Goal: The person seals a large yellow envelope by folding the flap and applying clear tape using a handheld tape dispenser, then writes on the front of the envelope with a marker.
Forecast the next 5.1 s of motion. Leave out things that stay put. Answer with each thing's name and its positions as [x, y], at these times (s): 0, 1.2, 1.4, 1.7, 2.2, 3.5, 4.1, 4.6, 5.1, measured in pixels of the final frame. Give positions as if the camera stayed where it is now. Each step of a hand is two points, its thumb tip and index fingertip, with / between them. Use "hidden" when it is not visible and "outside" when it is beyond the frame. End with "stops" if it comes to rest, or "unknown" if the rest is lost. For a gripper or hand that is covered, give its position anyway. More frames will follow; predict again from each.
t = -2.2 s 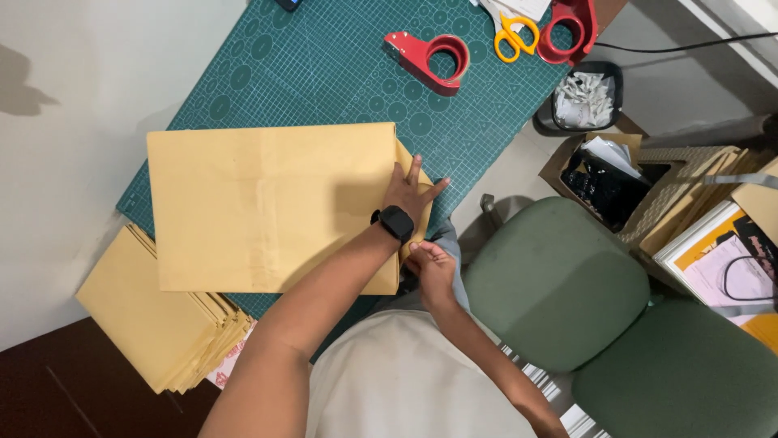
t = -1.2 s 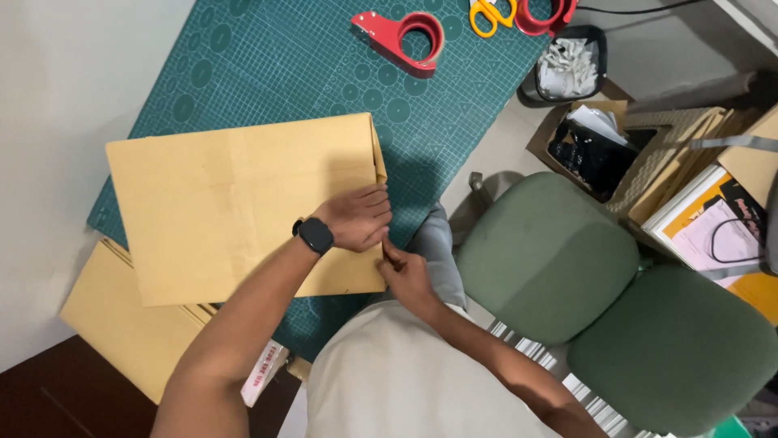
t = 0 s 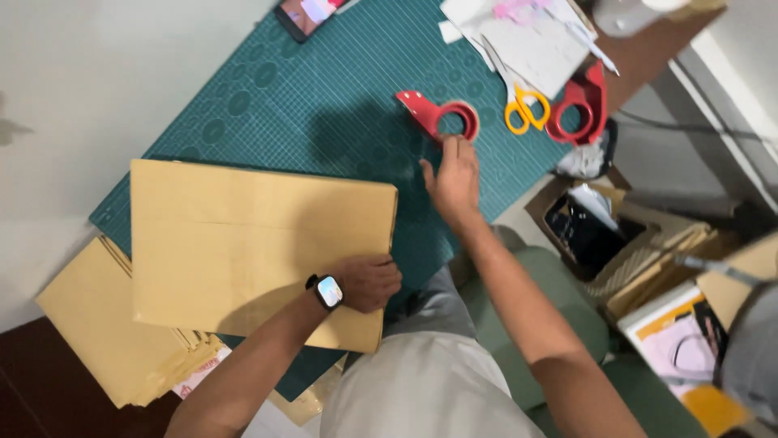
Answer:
large yellow envelope parcel: [261, 253] [245, 244] [244, 243] [247, 244] [256, 245] [277, 227] [283, 225] [289, 228] [280, 240]
red handheld tape dispenser: [442, 118] [423, 165] [424, 163] [426, 168] [429, 218] [402, 328] [386, 380] [382, 381] [423, 409]
left hand: [392, 297]/[390, 287] [396, 297]/[404, 287] [396, 297]/[402, 288] [400, 299]/[405, 287] [397, 294]/[401, 284] [403, 290]/[391, 280] [402, 282]/[391, 279] [407, 329]/[413, 316] [387, 381]/[368, 362]
right hand: [425, 164]/[438, 142] [413, 167]/[395, 160] [412, 166]/[396, 161] [417, 169]/[399, 163] [431, 213]/[426, 190] [407, 334]/[407, 307] [389, 386]/[397, 355] [380, 391]/[381, 361] [419, 413]/[410, 382]

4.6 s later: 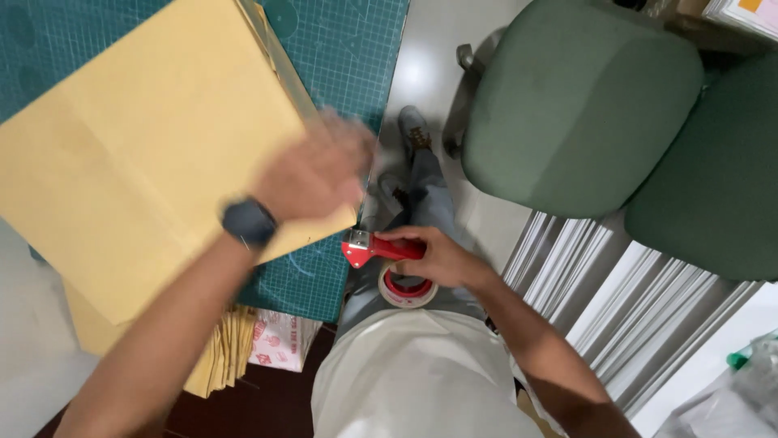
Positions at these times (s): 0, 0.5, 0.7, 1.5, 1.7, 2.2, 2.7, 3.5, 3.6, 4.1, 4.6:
large yellow envelope parcel: [164, 148] [165, 168] [165, 160] [165, 160] [165, 160] [173, 159] [168, 149] [172, 166] [172, 166] [174, 163] [185, 182]
red handheld tape dispenser: [394, 262] [448, 264] [447, 217] outside outside [332, 1] [374, 160] [393, 262] [381, 273] [429, 170] outside
left hand: [362, 179]/[363, 159] [370, 253]/[346, 246] [366, 202]/[364, 173] outside outside [199, 32]/[175, 26] [338, 80]/[318, 90] [376, 233]/[356, 211] [375, 231]/[356, 208] [364, 236]/[359, 219] [364, 234]/[372, 211]
right hand: [390, 272]/[379, 241] [437, 270]/[419, 244] [450, 253]/[439, 195] outside outside [327, 1]/outside [364, 169]/[356, 142] [383, 264]/[370, 242] [369, 268]/[355, 253] [436, 179]/[438, 138] outside

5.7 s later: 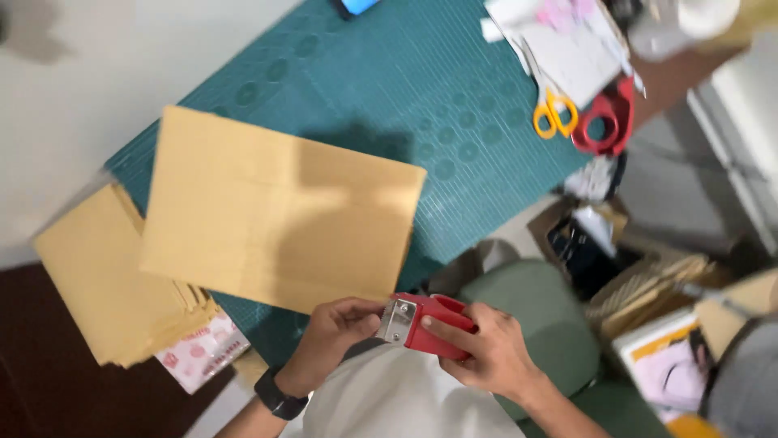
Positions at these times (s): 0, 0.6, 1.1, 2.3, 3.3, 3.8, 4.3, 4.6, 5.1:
large yellow envelope parcel: [282, 213] [282, 213] [282, 213] [301, 205] [258, 214] [260, 218] [277, 213] stops
red handheld tape dispenser: [428, 324] [287, 315] [289, 278] [269, 199] [267, 194] [447, 245] [475, 242] [481, 239] [439, 223]
left hand: [380, 321]/[387, 309] [255, 288]/[263, 303] [156, 232]/[163, 234] [180, 152]/[189, 162] [231, 164]/[206, 133] [254, 178]/[234, 153] [420, 230]/[404, 205] [417, 233]/[419, 215] [430, 224]/[419, 208]
right hand: [447, 352]/[429, 321] [321, 336]/[279, 311] [310, 303]/[280, 271] [285, 224]/[265, 188] [276, 222]/[264, 183] [464, 274]/[446, 232] [497, 273]/[479, 240] [499, 265]/[479, 236] [456, 245]/[433, 224]

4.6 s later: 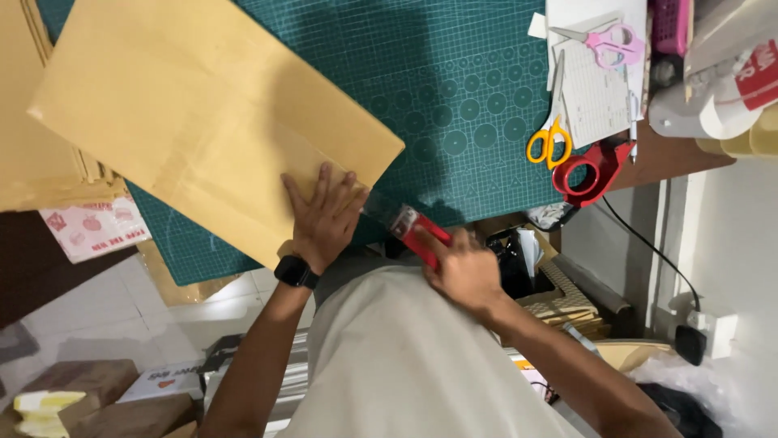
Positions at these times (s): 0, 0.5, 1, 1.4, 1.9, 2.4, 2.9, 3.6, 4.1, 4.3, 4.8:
large yellow envelope parcel: [219, 119] [220, 121] [213, 121] [213, 121] [213, 121] [243, 116] [211, 114] [210, 113] [215, 123] [217, 130] [194, 124]
red handheld tape dispenser: [422, 236] [390, 201] [433, 242] [377, 240] [255, 131] [232, 88] [249, 101] [397, 193] [419, 212] [421, 184] [184, 73]
left hand: [363, 206]/[372, 189] [378, 204]/[376, 181] [395, 203]/[392, 197] [337, 205]/[341, 213] outside/[50, 0] outside [194, 15]/outside [381, 209]/[387, 187] [376, 219]/[378, 190] [383, 222]/[385, 206] [234, 281]/[240, 271]
right hand: [426, 267]/[421, 233] [397, 230]/[384, 199] [439, 281]/[439, 245] [391, 270]/[375, 233] [270, 171]/[254, 116] [234, 120]/[226, 70] [257, 130]/[241, 83] [400, 224]/[396, 189] [423, 230]/[423, 199] [423, 222]/[429, 174] [209, 112]/[182, 54]

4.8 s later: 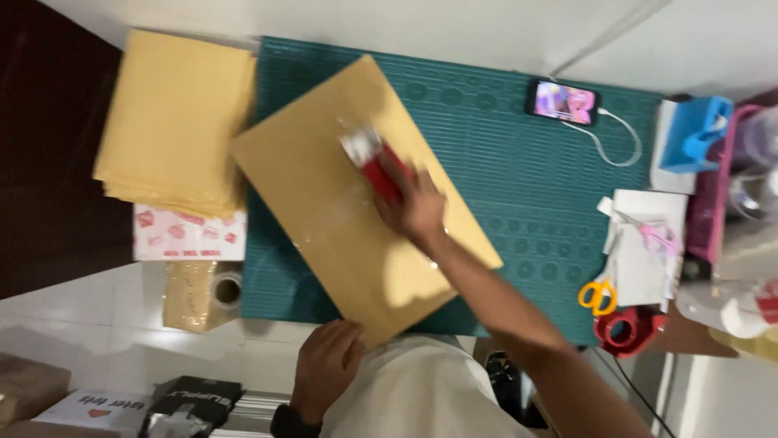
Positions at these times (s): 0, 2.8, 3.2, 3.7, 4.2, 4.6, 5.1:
large yellow envelope parcel: [367, 201] [330, 277] [375, 273] [375, 273] [375, 273] [369, 267] [369, 269]
red handheld tape dispenser: [374, 164] [538, 255] stops
black marker pen: hidden hidden hidden [490, 350] [478, 274] [467, 269] [476, 269]
black marker cap: hidden hidden hidden hidden [283, 363] [262, 354] [261, 355]
left hand: [356, 338]/[362, 330] [233, 304]/[221, 287] [388, 303]/[362, 272] [462, 367]/[456, 356] [297, 356]/[293, 359] [278, 337]/[265, 348] [274, 340]/[265, 350]
right hand: [378, 195]/[390, 156] [743, 203]/[759, 189] [737, 234]/[728, 232] [475, 345]/[468, 348] [462, 273]/[469, 267] [453, 263]/[462, 266] [459, 263]/[473, 270]

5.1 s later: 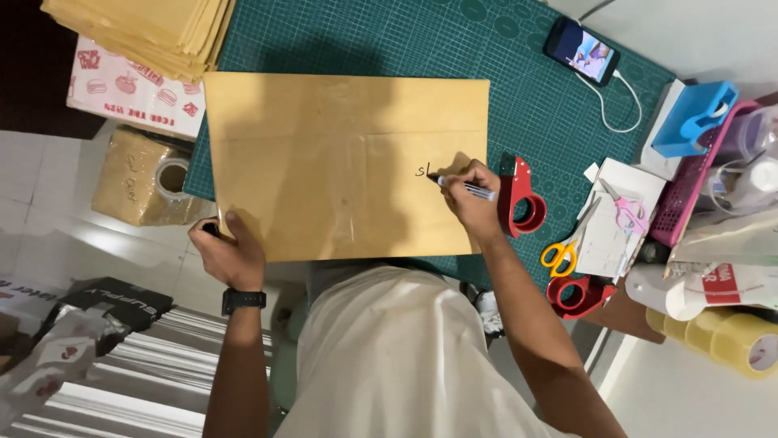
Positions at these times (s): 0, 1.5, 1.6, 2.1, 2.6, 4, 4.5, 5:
black marker pen: [463, 186] [460, 202] [462, 204] [465, 201] [497, 234] [747, 212] [735, 209] hidden
left hand: [228, 214]/[214, 225] [228, 215]/[214, 224] [228, 215]/[214, 224] [228, 216]/[214, 224] [333, 235]/[334, 229] unknown
right hand: [447, 177]/[460, 185] [444, 193]/[455, 201] [447, 194]/[459, 202] [455, 190]/[465, 200] [481, 223]/[491, 230] [735, 205]/[742, 205] [723, 207]/[740, 204] [502, 109]/[497, 105]

